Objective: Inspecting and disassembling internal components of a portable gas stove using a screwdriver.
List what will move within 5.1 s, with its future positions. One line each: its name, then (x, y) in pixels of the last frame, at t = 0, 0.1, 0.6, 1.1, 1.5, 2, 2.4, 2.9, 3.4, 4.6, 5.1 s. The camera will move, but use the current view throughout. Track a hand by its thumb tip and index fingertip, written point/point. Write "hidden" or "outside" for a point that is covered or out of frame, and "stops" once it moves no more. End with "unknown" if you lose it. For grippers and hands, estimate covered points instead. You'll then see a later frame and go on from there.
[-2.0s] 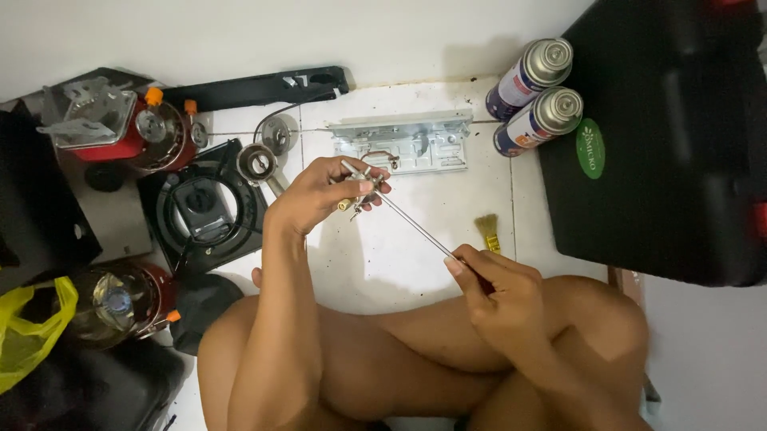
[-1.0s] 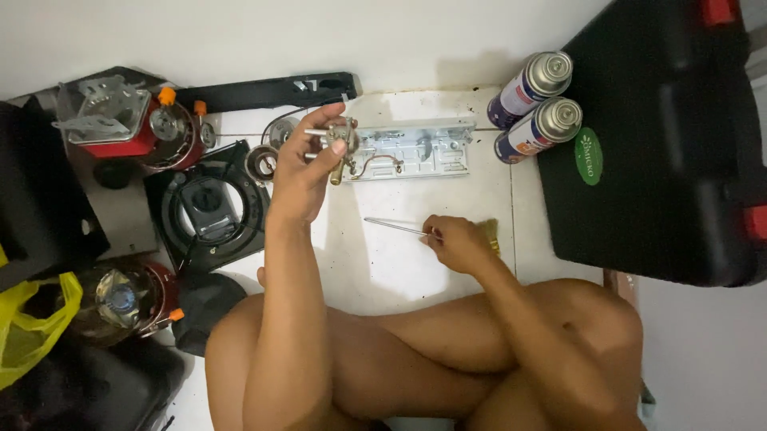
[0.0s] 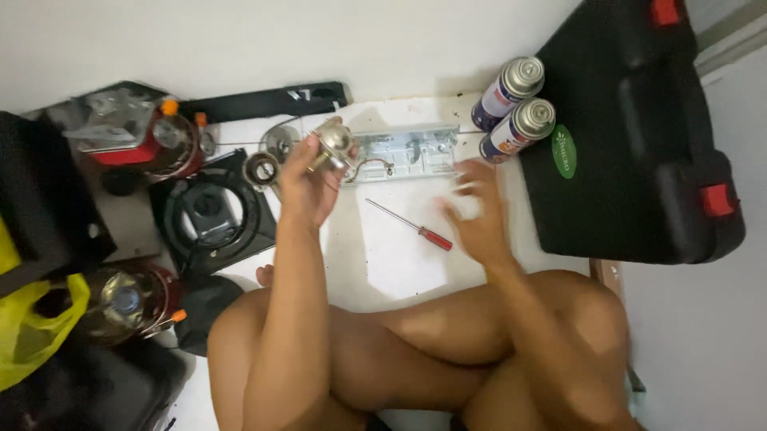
silver gas regulator valve with brass nozzle: (334, 141) (340, 155) (353, 220) (358, 275) (363, 278) (405, 274) (393, 225) (404, 201) (383, 192) (408, 188) (423, 187)
left hand: (311, 133)/(329, 127) (325, 162)/(335, 133) (365, 227)/(333, 194) (286, 286)/(328, 247) (287, 293)/(337, 252) (416, 298)/(396, 237) (414, 252)/(384, 205) (425, 223)/(408, 185) (363, 202)/(411, 179) (428, 208)/(391, 171) (440, 211)/(402, 165)
right hand: (434, 197)/(455, 182) (631, 237)/(678, 195) (560, 378)/(546, 347) (419, 413)/(409, 397) (375, 425)/(378, 418) (534, 266)/(515, 243) (423, 256)/(426, 227) (421, 214)/(432, 196) (430, 209)/(431, 185) (449, 186)/(442, 174) (457, 182)/(450, 170)

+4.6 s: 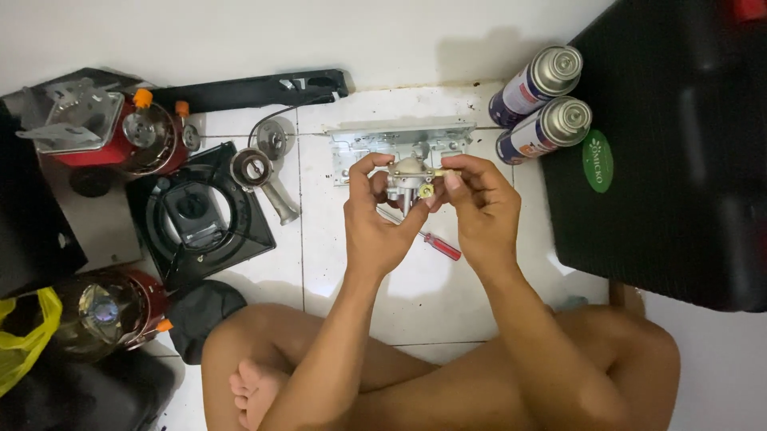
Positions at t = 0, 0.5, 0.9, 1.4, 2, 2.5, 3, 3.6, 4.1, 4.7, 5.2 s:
silver gas regulator valve with brass nozzle: (409, 178) (424, 177) (457, 187) (450, 186) (458, 185) (453, 180) (450, 179) (414, 195) (328, 170) (346, 176) (329, 169)
left hand: (429, 200)/(390, 161) (442, 203)/(402, 155) (465, 209)/(447, 164) (444, 201)/(434, 158) (446, 210)/(437, 167) (434, 204)/(425, 168) (428, 206)/(428, 168) (381, 167)/(430, 184) (296, 160)/(340, 163) (294, 159)/(348, 160) (279, 163)/(336, 145)
right hand: (452, 176)/(445, 163) (460, 171)/(453, 157) (465, 171)/(457, 156) (489, 163)/(441, 148) (510, 153)/(461, 180) (488, 157)/(456, 187) (484, 159)/(453, 179) (419, 198)/(416, 169) (428, 203)/(424, 192) (418, 189)/(417, 186) (418, 181)/(416, 178)

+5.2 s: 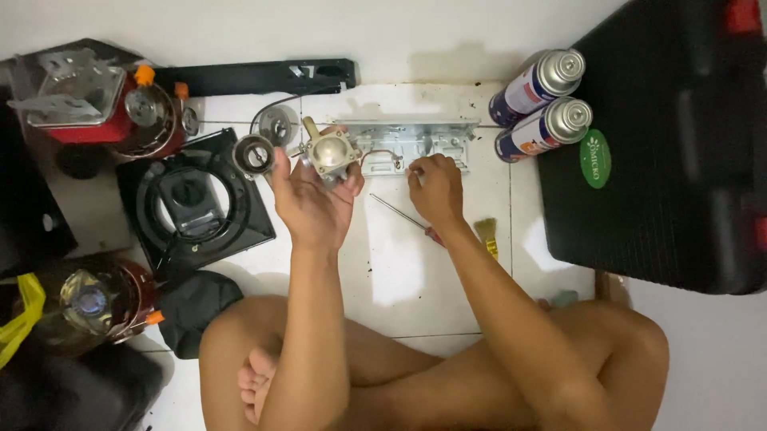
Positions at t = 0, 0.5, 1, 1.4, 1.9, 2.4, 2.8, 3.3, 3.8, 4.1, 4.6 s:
silver gas regulator valve with brass nozzle: (330, 154) (335, 156) (342, 149) (384, 160) (399, 166) (410, 166) (417, 171) (419, 170) (412, 165) stops
left hand: (276, 147)/(336, 130) (274, 146)/(342, 140) (300, 142)/(347, 141) (351, 151)/(390, 150) (380, 162)/(406, 165) (393, 166)/(416, 170) (399, 171)/(421, 181) (406, 173)/(425, 182) (404, 167)/(417, 175) (403, 167)/(421, 176) (408, 168)/(422, 172)
right hand: (411, 171)/(410, 169) (400, 167)/(400, 165) (405, 177)/(407, 178) (423, 191)/(424, 189) (420, 192)/(420, 193) (427, 182)/(426, 178) (427, 182)/(422, 181) (432, 181)/(428, 182) (423, 180)/(424, 176) (426, 179)/(423, 174) (429, 177)/(426, 170)

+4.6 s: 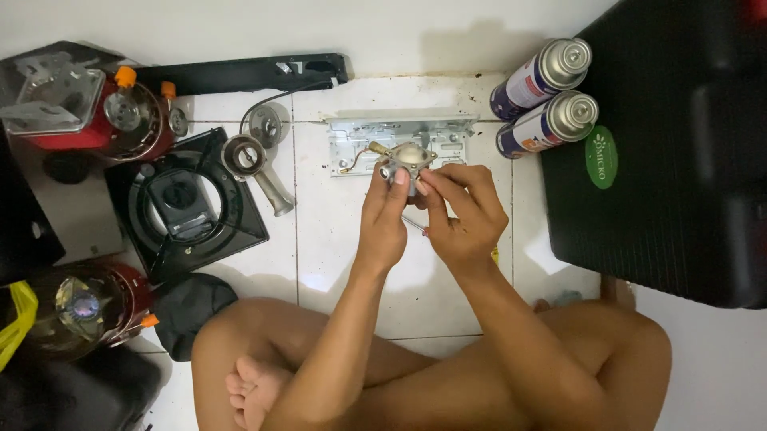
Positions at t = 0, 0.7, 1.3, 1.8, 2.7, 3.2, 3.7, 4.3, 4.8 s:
silver gas regulator valve with brass nozzle: (407, 162) (412, 164) (418, 166) (382, 150) (363, 138) (362, 142) (364, 140) (353, 131) (347, 130)
red-handled screwdriver: (418, 226) (418, 226) (418, 226) (418, 226) (493, 202) (463, 205) (468, 206) (464, 201) (439, 211)
left hand: (401, 168)/(417, 172) (401, 179)/(423, 172) (400, 175)/(424, 186) (358, 154)/(391, 160) (344, 147)/(373, 139) (344, 151)/(373, 139) (345, 152)/(373, 139) (364, 152)/(352, 114) (342, 145)/(342, 104)
right hand: (424, 178)/(420, 172) (418, 181)/(419, 179) (413, 176)/(427, 181) (452, 219)/(465, 205) (529, 216)/(538, 199) (494, 218)/(504, 203) (500, 218)/(510, 203) (500, 222)/(500, 201) (468, 234)/(476, 224)

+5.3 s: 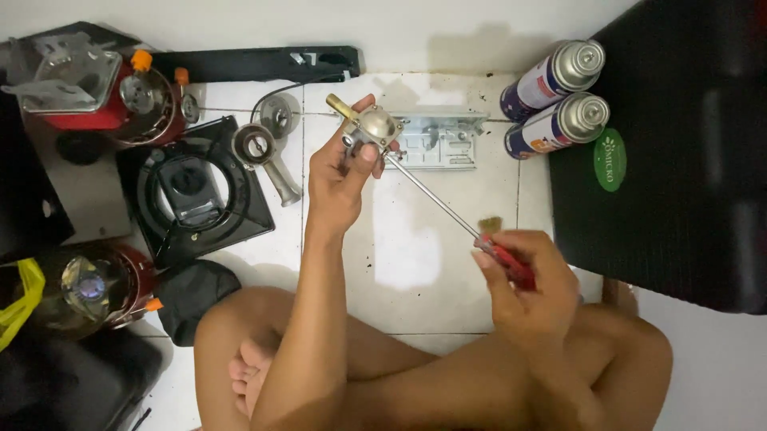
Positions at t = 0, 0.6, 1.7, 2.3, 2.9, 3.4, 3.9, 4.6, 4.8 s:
silver gas regulator valve with brass nozzle: (373, 128) (380, 130) (385, 134) (390, 140) (389, 136) (395, 143) (372, 145) (372, 153) (372, 154)
red-handled screwdriver: (460, 221) (459, 222) (459, 227) (452, 233) (454, 224) (448, 234) (423, 230) (407, 242) (405, 243)
left hand: (373, 143)/(373, 101) (377, 146)/(381, 106) (387, 146)/(389, 110) (394, 153)/(397, 116) (388, 147)/(394, 119) (393, 156)/(402, 130) (369, 138)/(375, 119) (370, 141)/(376, 126) (369, 143)/(376, 126)
right hand: (478, 251)/(496, 239) (482, 248)/(486, 239) (475, 236)/(479, 243) (465, 247)/(457, 260) (461, 244)/(476, 243) (462, 252)/(465, 258) (426, 254)/(440, 240) (413, 264)/(407, 278) (411, 266)/(402, 282)

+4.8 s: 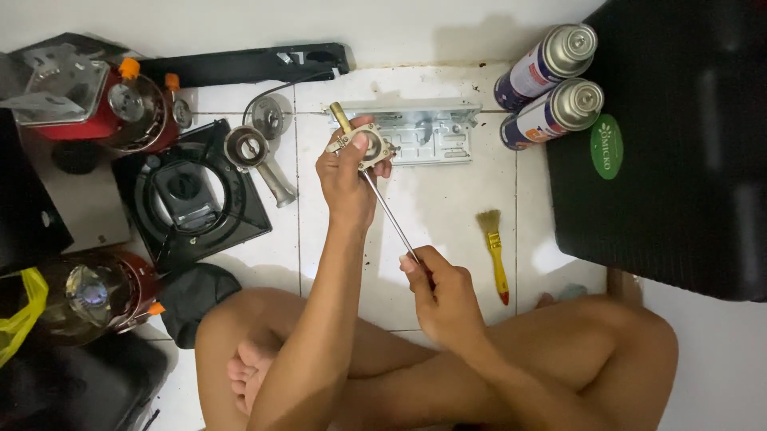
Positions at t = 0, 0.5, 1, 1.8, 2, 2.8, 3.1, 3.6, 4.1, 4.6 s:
silver gas regulator valve with brass nozzle: (364, 146) (363, 146) (363, 139) (364, 143) (365, 142) (364, 141) (336, 125) (283, 110) (316, 120) (359, 139)
red-handled screwdriver: (401, 236) (399, 236) (403, 226) (401, 233) (401, 232) (402, 234) (410, 218) (403, 222) (396, 231) (407, 235)
left hand: (360, 135)/(367, 117) (361, 137)/(371, 118) (363, 128)/(368, 113) (367, 133)/(372, 114) (367, 135)/(371, 115) (367, 133)/(372, 115) (320, 117)/(333, 99) (272, 126)/(301, 108) (290, 125)/(333, 110) (336, 148)/(371, 153)
right hand: (408, 259)/(401, 275) (410, 264)/(396, 277) (410, 249)/(403, 257) (410, 257)/(393, 264) (408, 258)/(392, 265) (406, 257)/(391, 263) (415, 239)/(409, 243) (418, 242)/(414, 234) (412, 240)/(417, 223) (408, 230)/(410, 222)

